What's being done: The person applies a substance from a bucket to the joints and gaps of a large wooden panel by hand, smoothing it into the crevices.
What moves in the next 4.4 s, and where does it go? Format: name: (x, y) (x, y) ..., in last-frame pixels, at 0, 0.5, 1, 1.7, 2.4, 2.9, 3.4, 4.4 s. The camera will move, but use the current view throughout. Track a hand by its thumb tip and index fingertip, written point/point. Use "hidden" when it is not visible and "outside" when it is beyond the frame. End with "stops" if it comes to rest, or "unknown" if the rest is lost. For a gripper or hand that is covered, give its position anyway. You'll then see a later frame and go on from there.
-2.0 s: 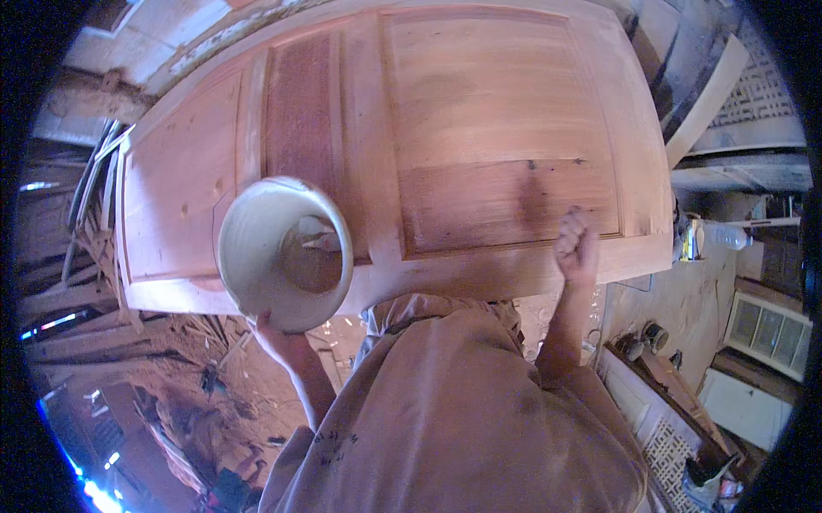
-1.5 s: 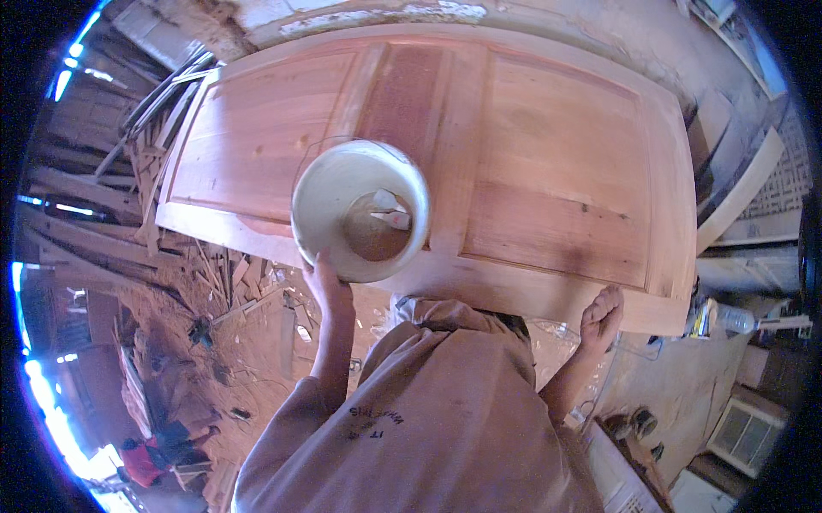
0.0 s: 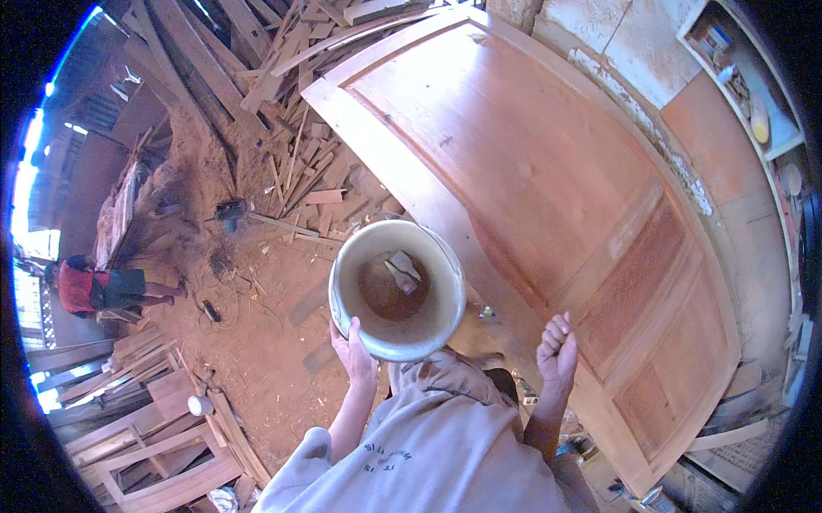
white plastic bucket: (397, 290) (377, 304) (345, 277) (287, 204) (297, 189) (292, 184) (289, 150) (482, 157)
left hand: (355, 319)/(341, 307) (346, 335)/(333, 326) (324, 310)/(315, 308) (267, 227)/(268, 232) (275, 208)/(277, 213) (270, 203)/(266, 209) (249, 176)/(245, 185) (324, 88)/(330, 90)
right hand: (569, 316)/(568, 332) (566, 282)/(567, 293) (545, 211)/(545, 222) (466, 74)/(458, 79) (458, 75)/(450, 80) (443, 77)/(450, 80) (378, 130)/(385, 127) (477, 179)/(490, 188)

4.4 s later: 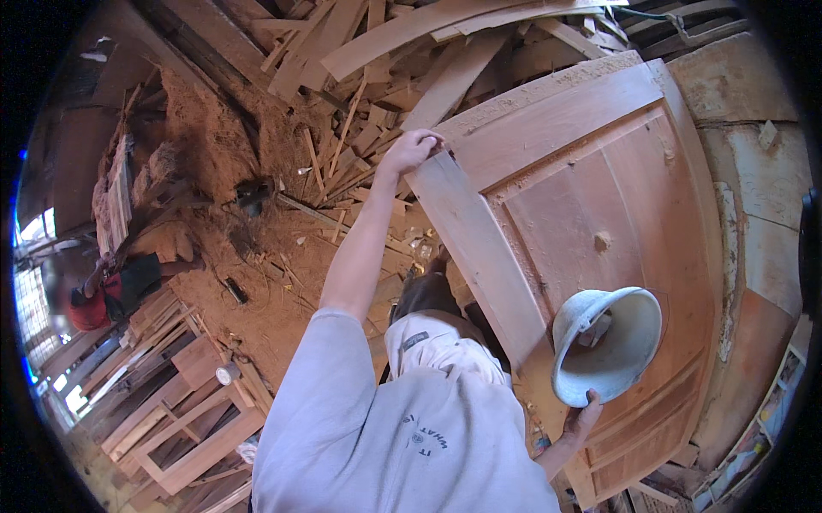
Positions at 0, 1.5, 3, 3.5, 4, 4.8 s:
left hand: (432, 140)/(440, 141) (436, 133)/(451, 147) (415, 140)/(418, 134) (410, 178)/(407, 158) (445, 290)/(447, 259) (512, 452)/(539, 424)
right hand: (592, 391)/(595, 380) (591, 397)/(586, 392) (592, 405)/(580, 403) (594, 394)/(586, 387) (596, 398)/(592, 381) (532, 430)/(534, 422)

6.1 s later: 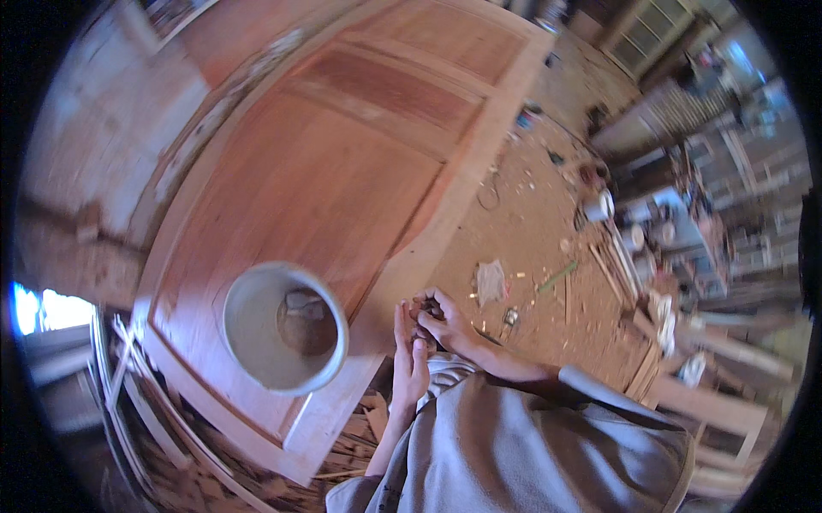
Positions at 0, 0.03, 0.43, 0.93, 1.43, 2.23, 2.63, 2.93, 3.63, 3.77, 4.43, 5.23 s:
left hand: (425, 342)/(405, 310) (426, 340)/(408, 308) (486, 300)/(484, 281) (607, 258)/(595, 246) (630, 221)/(620, 218) (639, 128)/(630, 128) (621, 100)/(605, 93) (597, 78)/(581, 72) (580, 59)/(563, 56) (578, 57)/(562, 54) (583, 42)/(569, 41) (582, 41)/(566, 42)
right hand: (419, 312)/(417, 306) (421, 310)/(419, 301) (493, 290)/(495, 278) (592, 259)/(592, 252) (623, 225)/(623, 222) (641, 127)/(641, 126) (613, 95)/(612, 92) (598, 64)/(596, 62) (578, 56)/(575, 54) (576, 57)/(572, 54) (570, 37)/(573, 40) (569, 46)/(566, 44)

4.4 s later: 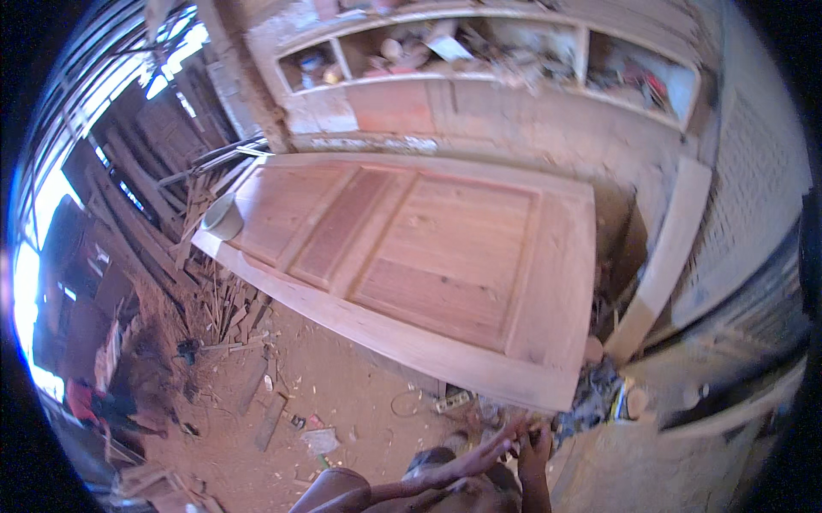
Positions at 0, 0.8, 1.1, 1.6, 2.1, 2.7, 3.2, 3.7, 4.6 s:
thin flat wooden strip: hidden (609, 333) (609, 333) (609, 333) (604, 334) (628, 340) (635, 416) (502, 431) (241, 408)
left hand: (511, 448)/(518, 424) (547, 456)/(539, 428) (540, 444)/(530, 425) (538, 427)/(527, 404) (592, 412)/(603, 396) (594, 407)/(603, 394) (585, 386)/(587, 376) (431, 425)/(468, 406) (209, 416)/(226, 400)
right hand: (526, 424)/(528, 434) (538, 438)/(547, 432) (542, 431)/(550, 426) (601, 385)/(602, 380) (593, 367)/(590, 364) (642, 316)/(640, 316) (668, 370)/(659, 373) (478, 427)/(491, 408) (231, 402)/(229, 389)

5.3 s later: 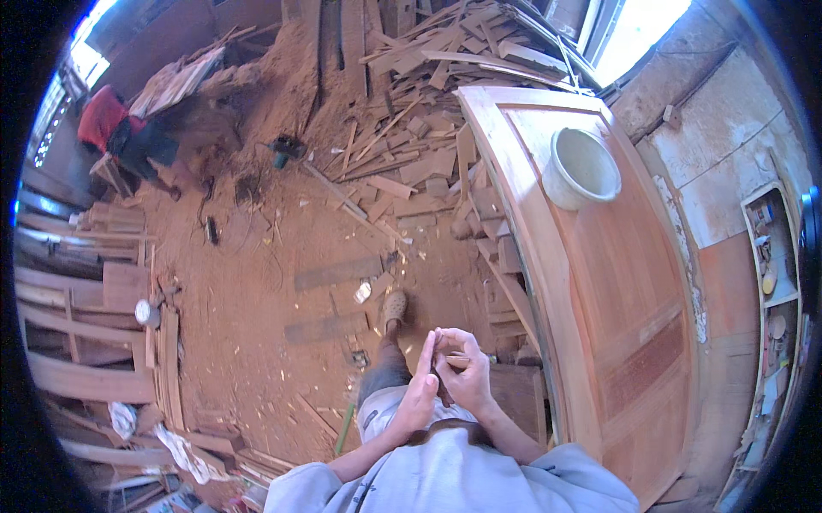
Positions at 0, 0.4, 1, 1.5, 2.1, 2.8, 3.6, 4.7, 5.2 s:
thin flat wooden strip: (453, 360) (464, 185) (438, 104) (476, 85) (484, 68) (496, 100) (479, 52) (484, 84) (484, 86)
left hand: (434, 379)/(427, 335) (435, 211)/(432, 191) (431, 116)/(432, 111) (460, 90)/(465, 93) (475, 75)/(471, 83) (471, 106)/(483, 103) (474, 59)/(480, 59) (479, 97)/(477, 99) (476, 100)/(477, 100)
right hand: (439, 354)/(445, 331) (447, 196)/(457, 183) (510, 129)/(512, 130) (560, 138)/(558, 141) (558, 117)/(558, 124) (546, 130)/(545, 136) (540, 128)/(537, 134) (520, 137)/(520, 144) (543, 136)/(540, 144)

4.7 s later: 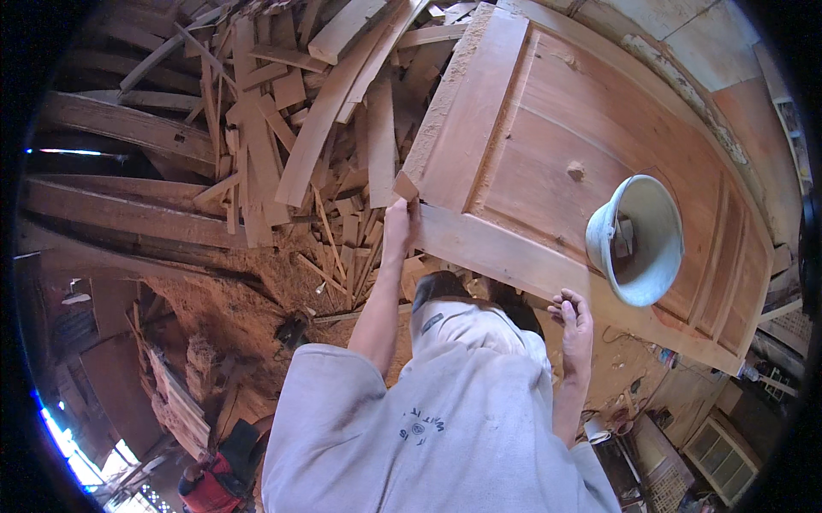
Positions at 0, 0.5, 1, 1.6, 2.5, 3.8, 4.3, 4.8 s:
thin flat wooden strip: (406, 187) (407, 190) (379, 195) (371, 200) (377, 203) (381, 201) (399, 198) (408, 194)
right hand: (567, 302)/(563, 291) (597, 295)/(591, 285) (616, 260)/(615, 259) (621, 251)/(626, 236) (619, 250)/(624, 236) (585, 254)/(584, 250) (622, 238)/(622, 260) (610, 177)/(613, 207)

